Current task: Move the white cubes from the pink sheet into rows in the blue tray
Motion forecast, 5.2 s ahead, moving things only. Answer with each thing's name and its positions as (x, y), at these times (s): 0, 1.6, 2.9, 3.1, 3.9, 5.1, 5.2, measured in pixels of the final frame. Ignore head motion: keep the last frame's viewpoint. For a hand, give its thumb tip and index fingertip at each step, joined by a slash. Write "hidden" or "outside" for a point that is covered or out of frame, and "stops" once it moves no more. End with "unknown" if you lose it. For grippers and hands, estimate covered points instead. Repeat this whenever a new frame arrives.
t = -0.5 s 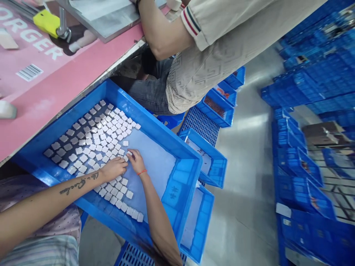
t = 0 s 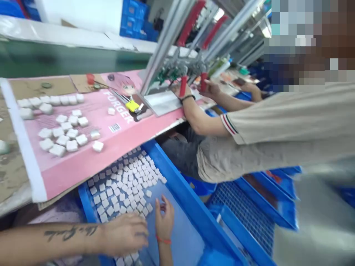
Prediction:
row of white cubes: hidden (44, 172) (58, 165) (128, 172) (163, 197) (162, 197) (161, 195)
right hand: (157, 198)/(158, 193) (68, 154)/(70, 148) (79, 161)/(73, 157) (139, 175)/(133, 165) (163, 203)/(163, 196) (169, 188)/(174, 188) (168, 187)/(173, 186)

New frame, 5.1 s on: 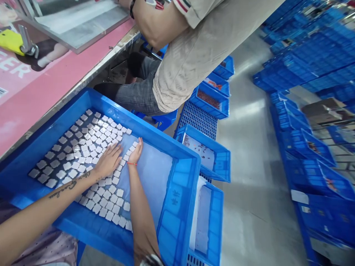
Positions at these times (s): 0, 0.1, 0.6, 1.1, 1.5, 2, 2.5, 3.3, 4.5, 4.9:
left hand: (123, 159)/(125, 151) (123, 160)/(125, 151) (116, 158)/(118, 148) unknown
right hand: (134, 140)/(139, 137) (133, 140)/(137, 137) (130, 140)/(135, 136) (109, 143)/(107, 131) outside outside outside outside outside unknown

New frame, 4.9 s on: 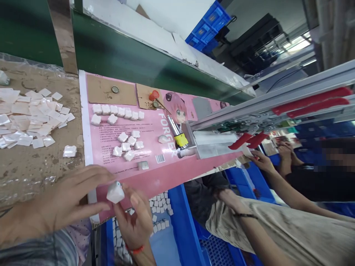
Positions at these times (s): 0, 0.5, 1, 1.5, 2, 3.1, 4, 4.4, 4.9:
row of white cubes: (100, 176) (97, 177) (97, 177) (96, 175) (103, 177) (134, 195) (153, 246) (149, 242) (151, 243)
white cube: (115, 193) (112, 215) (110, 214) (112, 178) (113, 178) hidden hidden hidden hidden
left hand: (105, 200)/(115, 179) (101, 217)/(114, 197) (107, 214)/(114, 197) (88, 187)/(99, 167) (98, 184)/(108, 169) (125, 210)/(132, 191) (151, 259)/(152, 250) (156, 244)/(157, 237) (147, 265)/(151, 261)

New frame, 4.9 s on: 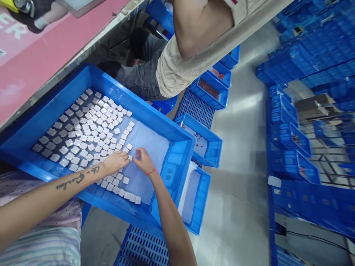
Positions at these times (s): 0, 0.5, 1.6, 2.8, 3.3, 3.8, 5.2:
left hand: (128, 168)/(130, 162) (125, 164)/(127, 158) (129, 151)/(130, 145) (94, 145)/(95, 141) (63, 181)/(74, 179) unknown
right hand: (130, 155)/(132, 149) (126, 156)/(126, 153) (130, 145)/(130, 144) (127, 145)/(128, 144) (126, 149)/(128, 148) (55, 131)/(51, 116) outside

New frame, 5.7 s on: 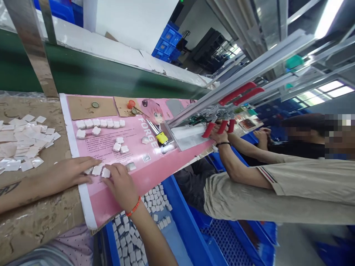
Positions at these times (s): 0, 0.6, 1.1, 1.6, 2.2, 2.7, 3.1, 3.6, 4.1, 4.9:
row of white cubes: (97, 171) (104, 173) (105, 169) (101, 168) (107, 175) (201, 252) (179, 243) (177, 238) (177, 238) (171, 229)
left hand: (94, 178)/(100, 165) (100, 174)/(105, 170) (105, 175)/(111, 167) (93, 176)/(100, 159) (103, 179)/(104, 169) (196, 252)/(195, 242) (175, 245)/(174, 236) (174, 242)/(172, 233) (172, 238)/(173, 232) (169, 233)/(170, 225)
right hand: (102, 179)/(104, 167) (119, 174)/(122, 163) (116, 179)/(114, 161) (105, 176)/(108, 161) (110, 177)/(110, 168) (198, 258)/(201, 246) (174, 243)/(175, 237) (172, 236)/(173, 230) (184, 230)/(187, 231) (181, 223)/(183, 224)

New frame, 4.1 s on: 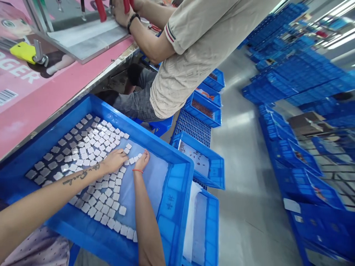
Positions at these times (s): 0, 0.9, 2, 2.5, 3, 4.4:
right hand: (141, 148)/(145, 147) (136, 146)/(140, 145) outside outside outside outside

